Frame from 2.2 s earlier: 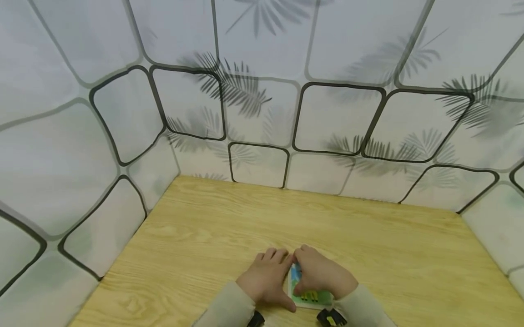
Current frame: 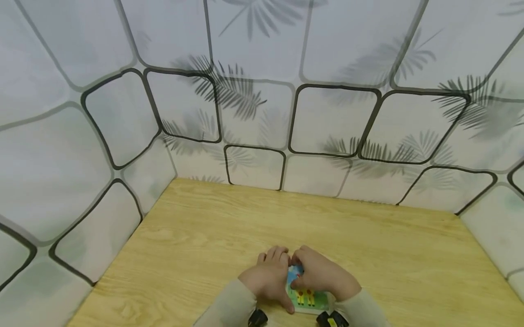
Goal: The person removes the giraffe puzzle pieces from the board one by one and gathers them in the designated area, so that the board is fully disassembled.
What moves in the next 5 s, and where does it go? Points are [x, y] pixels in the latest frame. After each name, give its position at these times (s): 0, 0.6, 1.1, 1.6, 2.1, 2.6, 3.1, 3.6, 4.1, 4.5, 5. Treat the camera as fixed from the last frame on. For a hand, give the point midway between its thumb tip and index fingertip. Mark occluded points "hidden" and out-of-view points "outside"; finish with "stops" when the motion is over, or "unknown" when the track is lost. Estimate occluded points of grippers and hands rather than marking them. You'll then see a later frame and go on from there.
blue puzzle piece with white cloud: [295, 271] [295, 269] [313, 265] [339, 269] stops
giraffe head puzzle piece: [308, 272] [308, 272] [308, 272] [308, 272] [308, 272] [306, 272] [306, 271] [306, 270] [306, 270] [330, 259] [358, 266]
right hand: [291, 277] [292, 271] [312, 258] [341, 264] [330, 259] [304, 276] [300, 276] [302, 275] [306, 270] [330, 256] [359, 263]

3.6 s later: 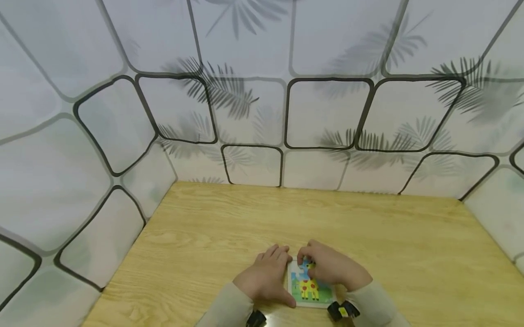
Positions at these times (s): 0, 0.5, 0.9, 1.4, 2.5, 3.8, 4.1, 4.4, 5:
giraffe head puzzle piece: [308, 265] [308, 265] [331, 253] [360, 258] hidden [363, 260] stops
blue puzzle piece with red sun: [322, 266] [322, 266] [322, 266] [322, 266] [322, 265] [359, 251] [386, 259] stops
right hand: [303, 270] [307, 265] [330, 250] [361, 255] [321, 271] [353, 248] [380, 251] [383, 252] [363, 251]

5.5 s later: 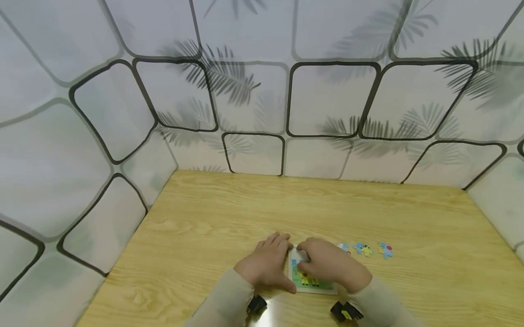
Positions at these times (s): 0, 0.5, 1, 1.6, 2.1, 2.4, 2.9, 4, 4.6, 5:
blue-green puzzle piece with giraffe tail: [296, 267] [295, 265] [298, 265] [330, 261] [340, 269] [339, 271] hidden [347, 271] stops
yellow giraffe body puzzle piece: [312, 269] [312, 269] [312, 269] [312, 269] [312, 269] [312, 269] [310, 267] [366, 274] stops
right hand: [298, 259] [293, 265] [296, 265] [326, 259] [339, 266] [329, 261] [303, 270] [363, 267] [347, 260] [321, 270]

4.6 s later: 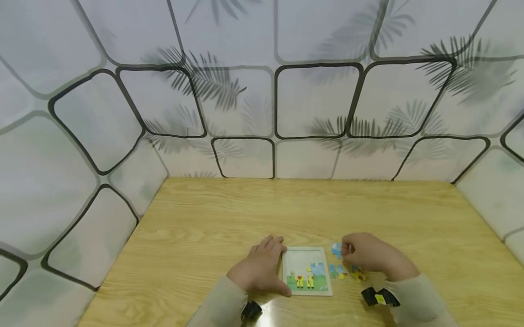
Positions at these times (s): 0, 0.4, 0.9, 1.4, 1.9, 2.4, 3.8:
light blue puzzle piece with yellow tab: [318, 270] [316, 269] [318, 270] [319, 271] [383, 276] stops
right hand: [339, 260] [314, 271] [317, 268] [321, 268] [384, 274] [385, 271] [289, 284]

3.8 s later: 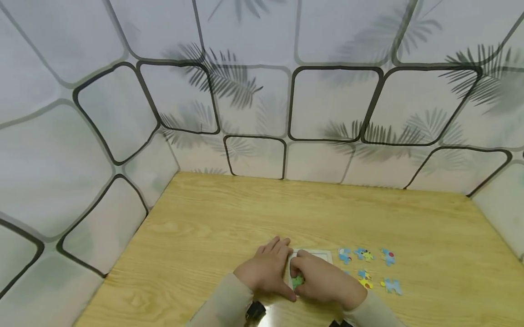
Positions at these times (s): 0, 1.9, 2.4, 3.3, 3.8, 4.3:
green grass corner puzzle piece: [297, 282] [355, 306] stops
giraffe legs puzzle piece: [312, 287] [312, 287] [310, 287] [339, 278] [370, 303] [373, 309]
right hand: [295, 286] [337, 287] [306, 290] [337, 277] [376, 296] unknown

